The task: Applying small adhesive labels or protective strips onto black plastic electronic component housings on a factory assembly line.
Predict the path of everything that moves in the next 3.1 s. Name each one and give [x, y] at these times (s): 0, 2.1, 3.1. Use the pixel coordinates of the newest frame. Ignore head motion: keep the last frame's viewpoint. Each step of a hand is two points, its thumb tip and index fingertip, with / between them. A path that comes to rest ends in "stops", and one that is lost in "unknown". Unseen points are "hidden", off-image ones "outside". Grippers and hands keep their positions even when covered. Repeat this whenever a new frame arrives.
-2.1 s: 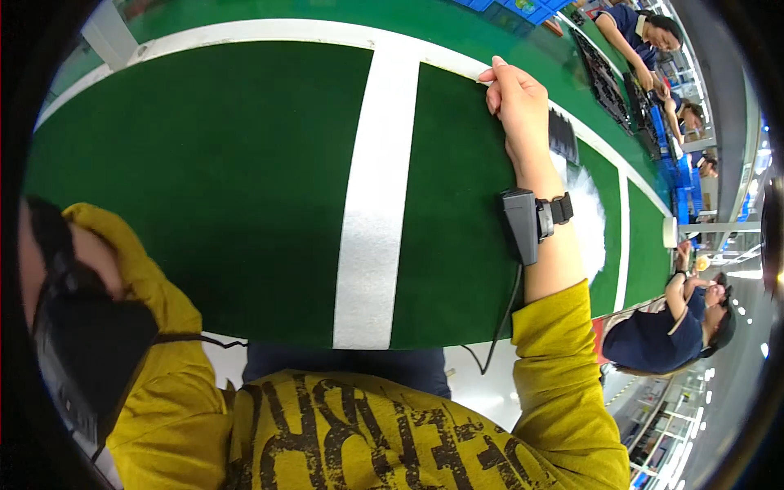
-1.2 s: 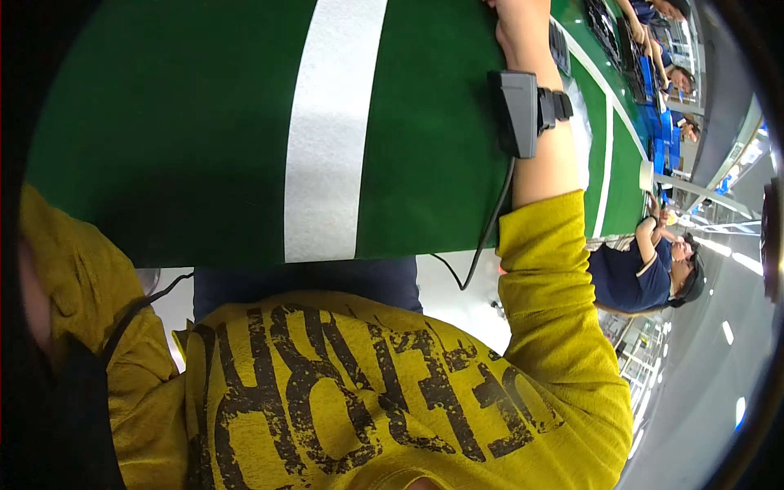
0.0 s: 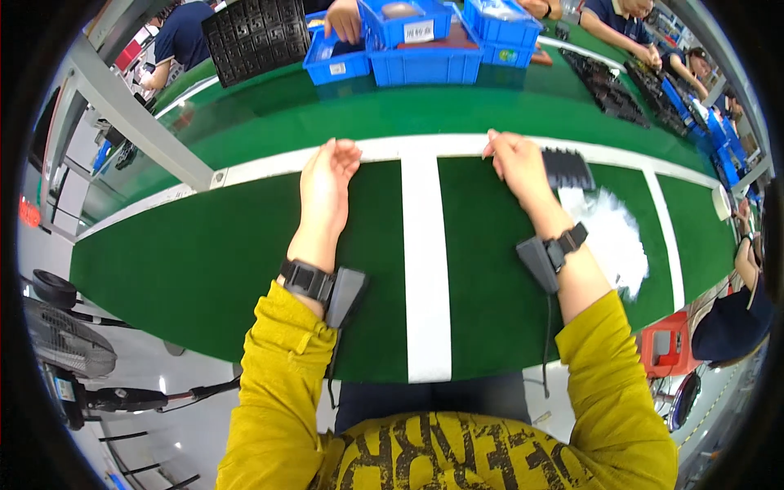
left hand: [329, 142]/[348, 145] [381, 156]/[388, 175] [379, 158]/[386, 175]

